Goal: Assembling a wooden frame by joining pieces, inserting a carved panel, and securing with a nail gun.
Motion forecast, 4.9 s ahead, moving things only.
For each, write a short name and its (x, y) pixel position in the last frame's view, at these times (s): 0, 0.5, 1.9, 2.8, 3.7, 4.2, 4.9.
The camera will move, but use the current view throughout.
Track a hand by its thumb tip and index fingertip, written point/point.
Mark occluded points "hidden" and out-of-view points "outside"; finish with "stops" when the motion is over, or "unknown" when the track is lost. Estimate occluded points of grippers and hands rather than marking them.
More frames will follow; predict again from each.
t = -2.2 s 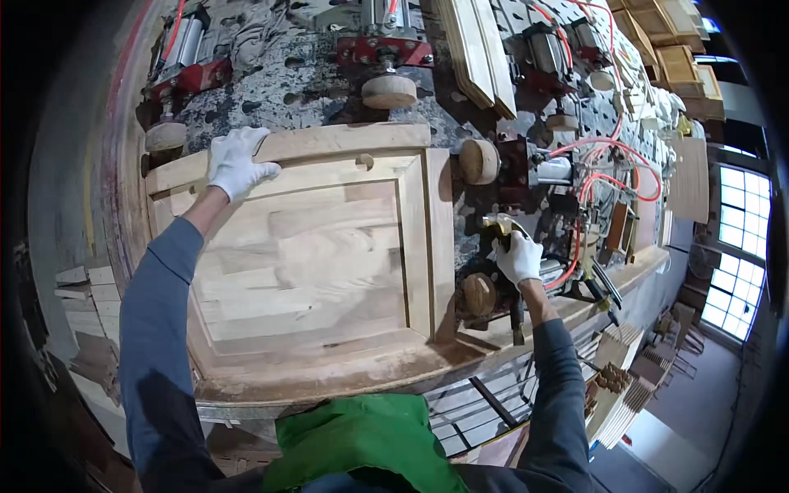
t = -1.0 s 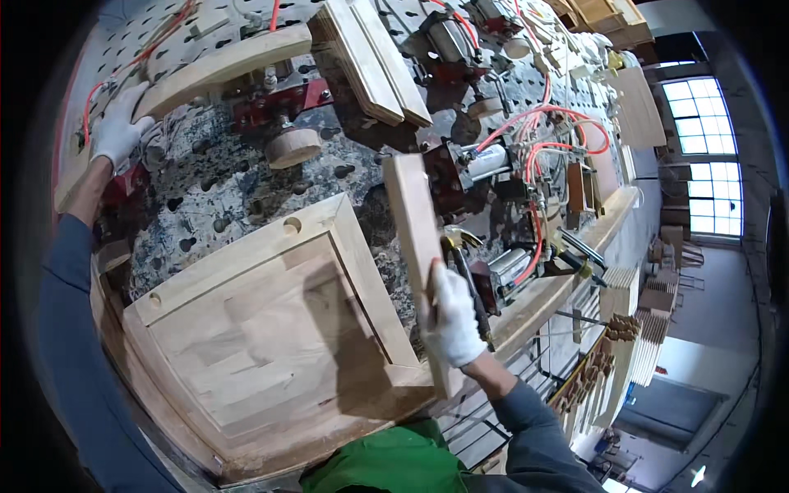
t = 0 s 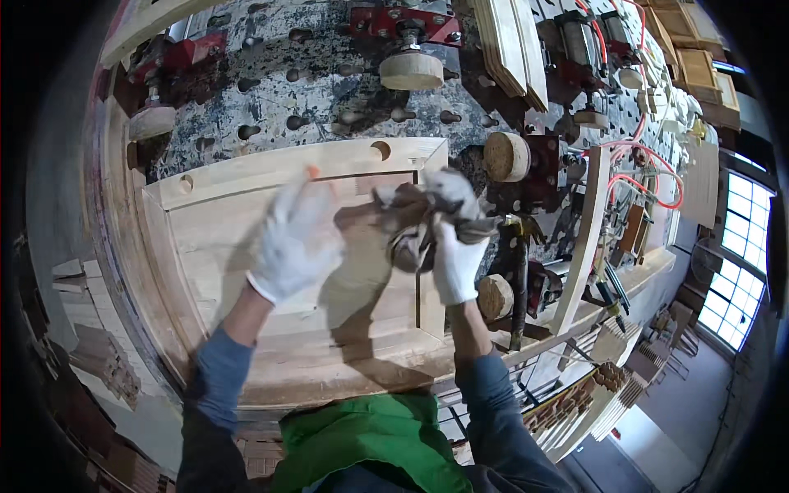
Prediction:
wooden cabinet door panel: (308, 265) (308, 265) (308, 265) (291, 265) (305, 242) (306, 243) (309, 248)
grey cloth rag: (425, 222) (413, 157) (376, 192) (372, 197) (319, 178) (187, 162) (187, 167)
left hand: (338, 240)/(329, 178) (297, 182)/(281, 149) (159, 269)/(123, 230) (158, 277)/(120, 241) (217, 256)/(190, 229) (219, 262)/(185, 249) (222, 266)/(184, 255)
right hand: (439, 206)/(436, 198) (425, 177)/(431, 160) (375, 175)/(366, 131) (316, 164)/(303, 132) (330, 206)/(330, 188) (199, 185)/(184, 163) (193, 186)/(180, 175)

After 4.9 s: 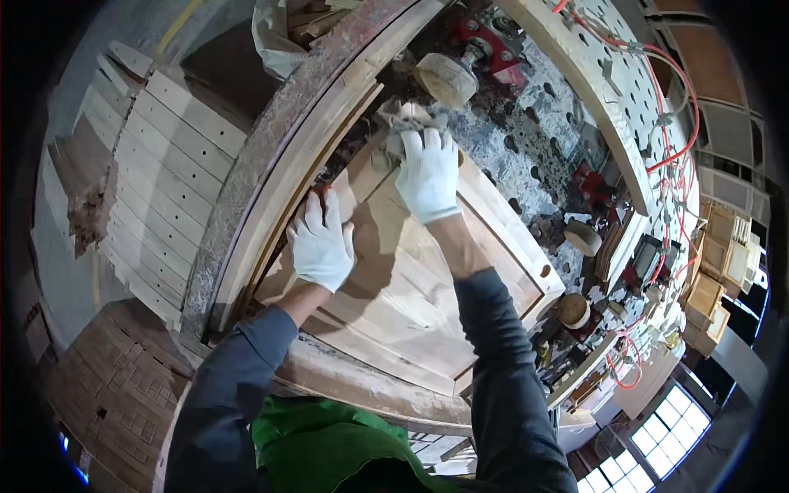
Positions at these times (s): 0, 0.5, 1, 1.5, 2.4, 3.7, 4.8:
wooden cabinet door panel: (407, 265) (426, 253) (401, 251) (401, 246) (410, 258) (400, 270) (400, 277)
grey cloth rag: (407, 127) (402, 77) (431, 261) (493, 329) (513, 361) (477, 361) (470, 374)
left hand: (346, 230)/(327, 191) (336, 209)/(323, 175) (326, 192)/(320, 162) (325, 176)/(322, 143) (345, 186)/(342, 153) stops
right hand: (406, 152)/(405, 131) (398, 99)/(405, 95) (439, 280)/(441, 276) (483, 345)/(496, 343) (523, 372)/(537, 362) (478, 373)/(482, 369) (472, 380)/(475, 378)

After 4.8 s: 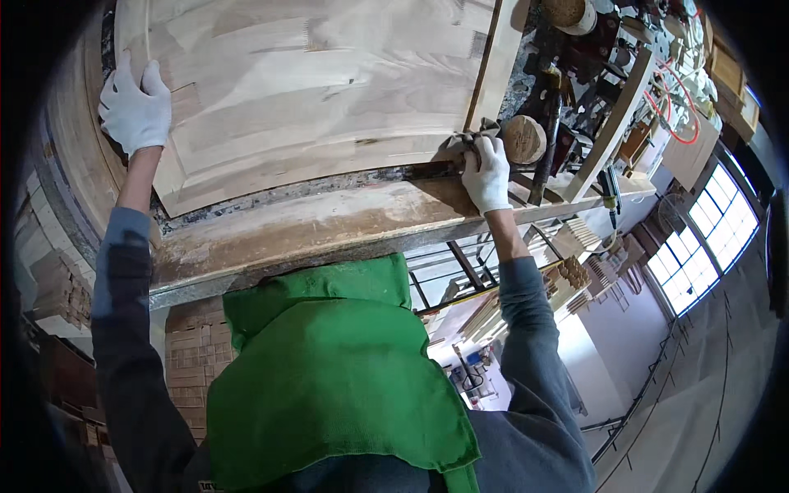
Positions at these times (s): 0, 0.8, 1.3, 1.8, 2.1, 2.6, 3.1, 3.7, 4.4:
wooden cabinet door panel: (314, 80) (272, 48) (242, 50) (242, 43) (239, 44) (248, 40) (236, 42) (236, 52) (230, 49)
grey cloth rag: (469, 144) (454, 143) hidden hidden hidden hidden outside hidden hidden
left hand: (151, 64)/(130, 52) (170, 67)/(141, 54) (164, 61)/(136, 49) (187, 67)/(155, 52) (177, 63)/(147, 48) (183, 61)/(153, 46) (179, 63)/(147, 51) (189, 67)/(158, 51) (177, 58)/(148, 47)
right hand: (472, 150)/(475, 146) (458, 143)/(459, 139) unknown

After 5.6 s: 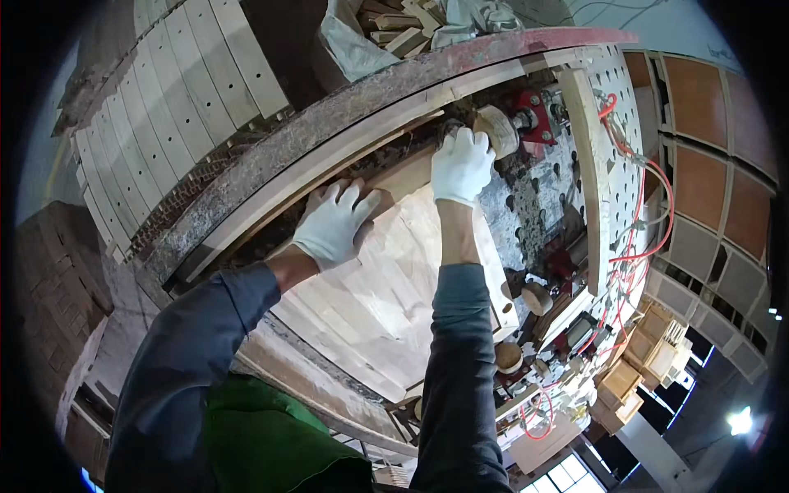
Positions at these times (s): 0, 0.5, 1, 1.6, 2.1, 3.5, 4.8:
wooden cabinet door panel: (394, 277) (396, 275) (396, 277) (379, 280) (369, 295) (398, 271) (386, 290)
grey cloth rag: (451, 131) (457, 232) (429, 180) (436, 165) (363, 286) (298, 267) (394, 440)
left hand: (368, 226)/(375, 191) (365, 220)/(373, 188) (363, 221)/(371, 188) (369, 220)/(375, 194) (358, 326)/(348, 311) (350, 337)/(351, 318) (469, 227)/(486, 228)
right hand: (449, 143)/(456, 139) (474, 236)/(458, 222) (441, 177)/(459, 150) (446, 153)/(446, 136) (376, 283)/(366, 258) (254, 283)/(254, 273) (409, 433)/(411, 430)

